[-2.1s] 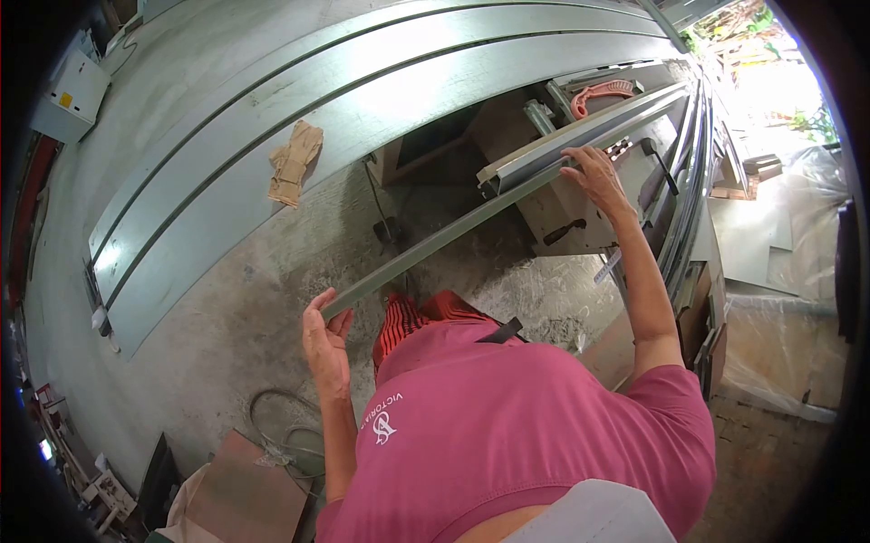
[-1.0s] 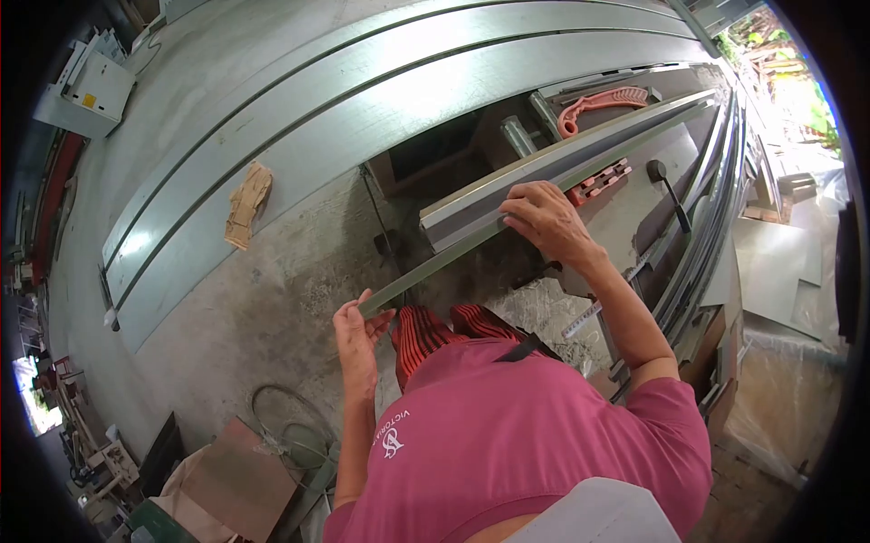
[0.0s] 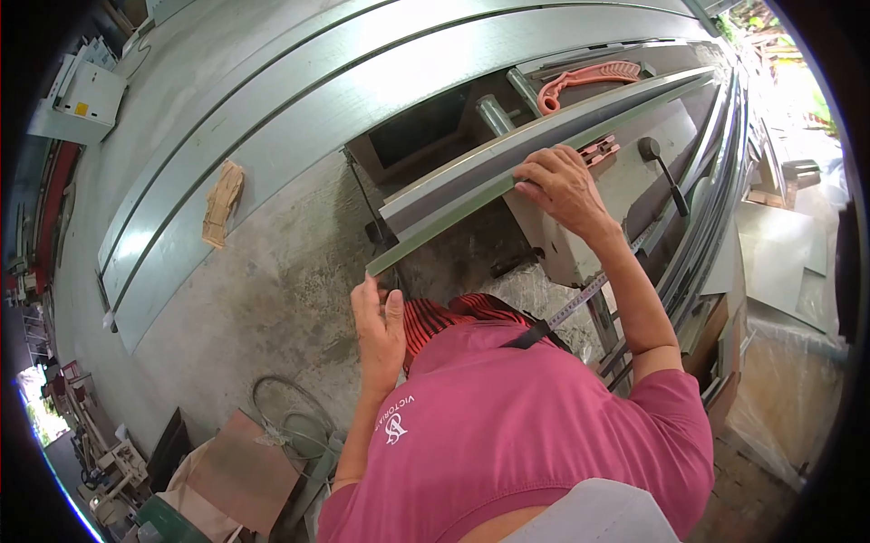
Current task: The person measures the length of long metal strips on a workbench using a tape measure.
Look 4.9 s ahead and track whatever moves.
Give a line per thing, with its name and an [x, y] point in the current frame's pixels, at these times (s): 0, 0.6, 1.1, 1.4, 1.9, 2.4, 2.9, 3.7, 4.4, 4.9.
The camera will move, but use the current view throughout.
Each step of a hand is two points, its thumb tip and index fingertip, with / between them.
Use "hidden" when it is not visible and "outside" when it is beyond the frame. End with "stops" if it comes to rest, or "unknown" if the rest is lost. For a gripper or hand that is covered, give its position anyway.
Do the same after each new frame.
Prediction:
green-grey metal strip: [571, 144] [588, 140] [621, 124] [628, 124] [633, 117] [675, 120] [720, 186] [717, 203] stops
left hand: [395, 293]/[375, 269] [478, 253]/[447, 227] [553, 212]/[516, 180] [574, 197]/[539, 170] [538, 183]/[517, 162] [489, 229]/[469, 213] [495, 224]/[469, 207] [502, 239]/[477, 217] [502, 245]/[479, 219] unknown
right hand: [524, 187]/[525, 174] [577, 156]/[580, 147] [623, 128]/[619, 118] [631, 129]/[623, 112] [636, 121]/[634, 110] [680, 125]/[680, 115] [720, 195]/[719, 186] [696, 218]/[696, 205] [673, 257]/[701, 248] [684, 259]/[693, 257]

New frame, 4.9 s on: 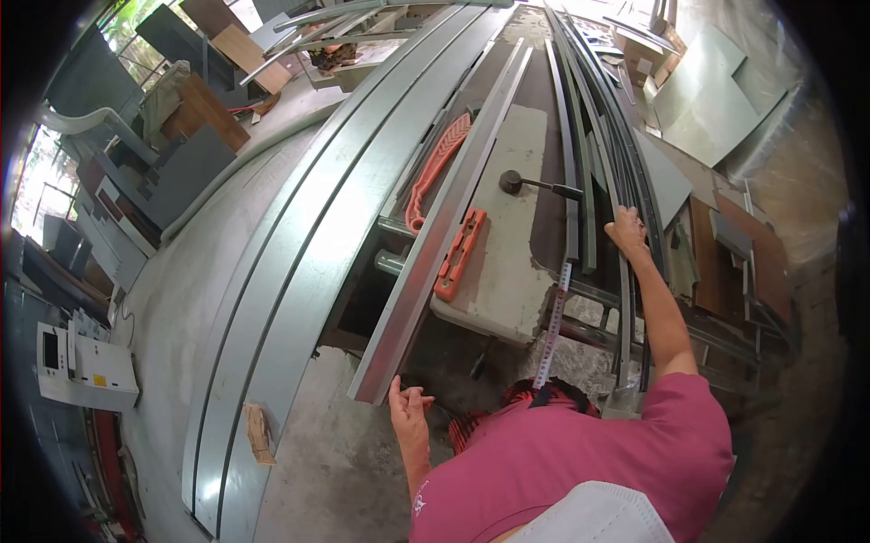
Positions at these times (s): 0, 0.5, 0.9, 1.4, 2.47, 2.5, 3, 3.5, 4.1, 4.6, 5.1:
dark grey metal strip: [616, 201] [649, 196] [576, 185] [192, 409] [272, 466] [270, 485] outside outside outside outside outside
right hand: [615, 225]/[622, 214] [641, 190]/[637, 188] [565, 119]/[558, 129] [227, 318]/[226, 328] [322, 493]/[311, 473] [321, 489]/[311, 470] [315, 467]/[301, 477] outside outside outside outside

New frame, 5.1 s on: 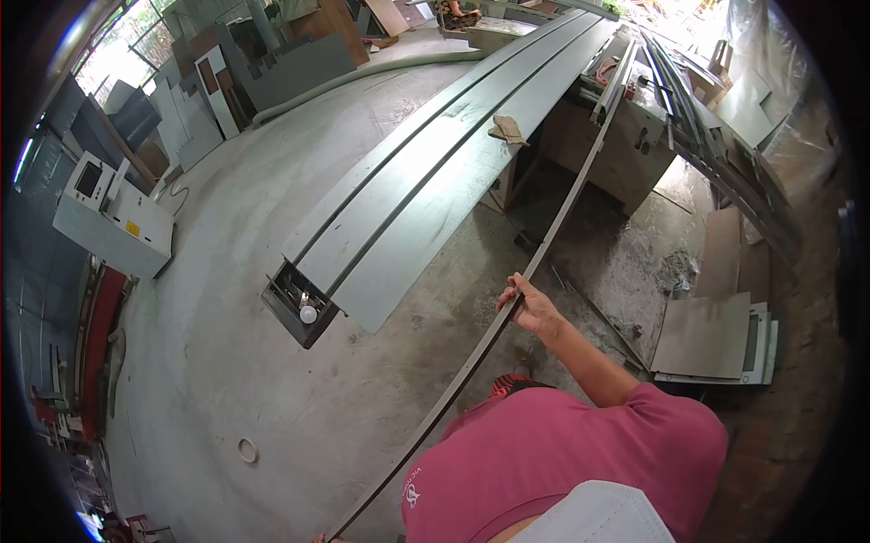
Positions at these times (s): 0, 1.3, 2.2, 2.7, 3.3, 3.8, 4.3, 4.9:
dark grey metal strip: [527, 273] [533, 288] [558, 248] [568, 216] [581, 175] [586, 155] stops
left hand: [279, 542]/[284, 534] outside/[297, 537] [308, 528]/[318, 511] [316, 500]/[329, 480] [345, 428]/[362, 405] [376, 382]/[391, 360] [418, 353]/[433, 331] [491, 279]/[497, 262]
right hand: [516, 273]/[512, 281] [534, 277]/[529, 279] [571, 221]/[565, 222] [582, 186]/[576, 188] [594, 149]/[589, 151] [601, 130]/[596, 133] [606, 118]/[613, 113] [588, 146]/[571, 129]

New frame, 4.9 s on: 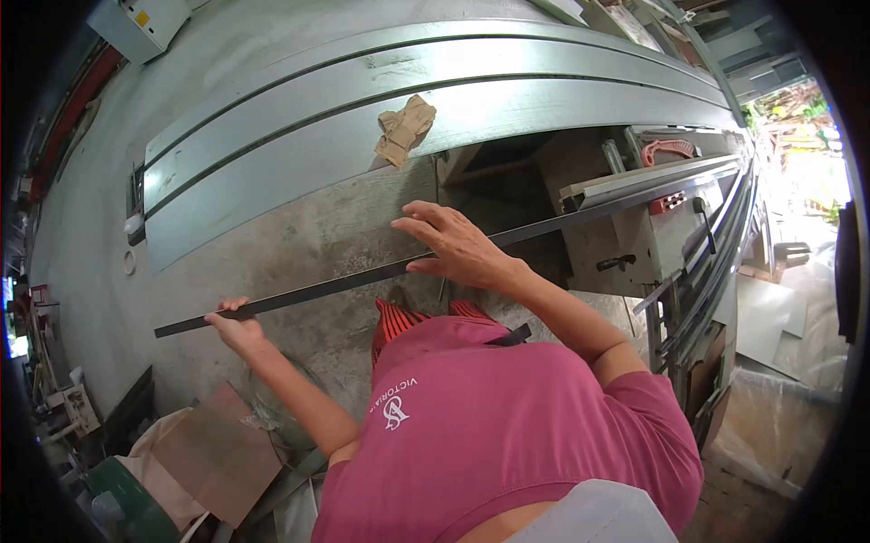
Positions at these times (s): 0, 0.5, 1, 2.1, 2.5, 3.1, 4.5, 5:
dark grey metal strip: [496, 240] [532, 227] [551, 217] [602, 212] [624, 211] [642, 213] [668, 201] [679, 194]
left hand: [203, 318]/[220, 303] [266, 292]/[290, 275] [345, 263]/[361, 243] [328, 281]/[333, 267] [382, 279]/[383, 271] [448, 272]/[427, 263] [577, 249]/[549, 241] [621, 237]/[600, 224]
right hand: [413, 264]/[400, 219] [435, 279]/[415, 237] [456, 256]/[454, 230] [534, 244]/[533, 225] [564, 244]/[563, 227] [583, 242]/[590, 223] [650, 194]/[650, 193] [669, 180]/[672, 189]

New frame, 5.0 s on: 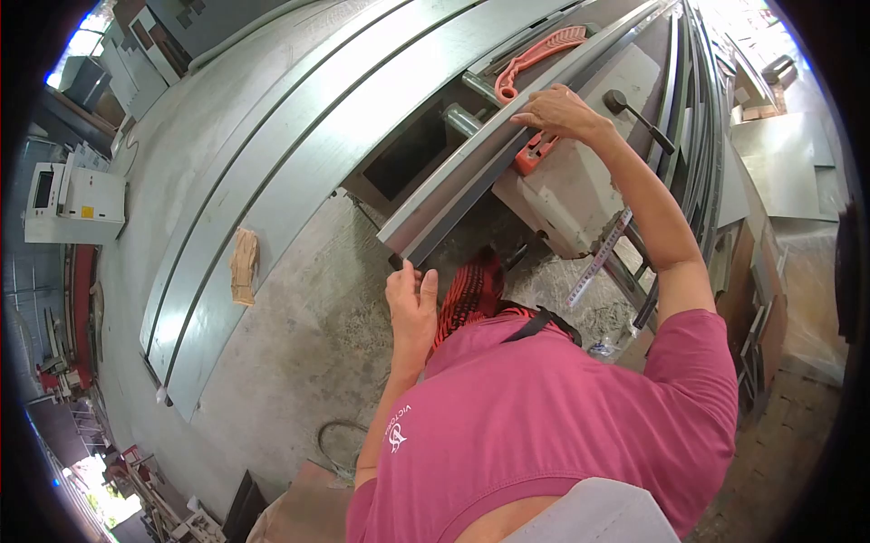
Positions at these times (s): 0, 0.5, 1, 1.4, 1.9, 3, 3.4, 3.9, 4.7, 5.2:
dark grey metal strip: [523, 136] [573, 88] [598, 69] [614, 58] [623, 61] [677, 124] [675, 126] [675, 126] hidden hidden
scuffed dark grey metal strip: hidden hidden hidden hidden hidden [725, 199] [725, 199] [715, 216] [377, 168] [197, 447]
left hand: [433, 273]/[414, 263] [498, 191]/[477, 193] [542, 118]/[535, 152] [572, 99]/[562, 127] [579, 96]/[579, 123] [467, 168]/[488, 182] [441, 189]/[465, 196] [400, 251]/[428, 244] [306, 327]/[271, 234] [148, 486]/[146, 466]
right hand: [515, 118]/[539, 119] [563, 77]/[573, 81] [582, 84]/[580, 71] [590, 89]/[580, 79] [626, 71]/[616, 65] [683, 159]/[677, 151] [707, 207]/[721, 198] [713, 208]/[712, 209] [414, 110]/[394, 103] [424, 331]/[379, 276]

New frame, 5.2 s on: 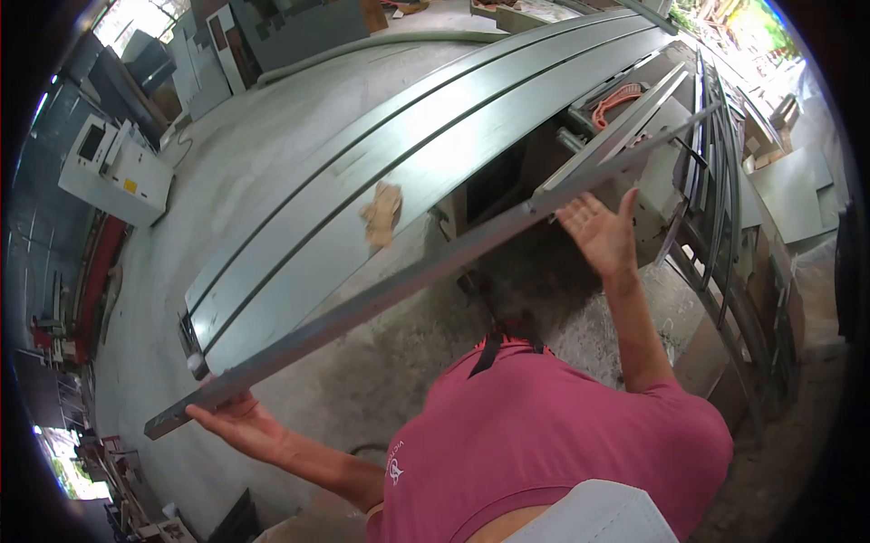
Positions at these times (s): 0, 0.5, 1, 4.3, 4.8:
scuffed dark grey metal strip: [476, 242] [281, 420] [270, 314] [319, 439] [312, 426]
left hand: [192, 413]/[202, 381] [195, 463]/[201, 451] [173, 438]/[180, 427] [196, 517]/[194, 514] [179, 488]/[182, 486]
right hand: [636, 190]/[576, 189] [603, 202]/[585, 200] [352, 227]/[348, 222] [254, 476]/[253, 475] [266, 451]/[264, 451]

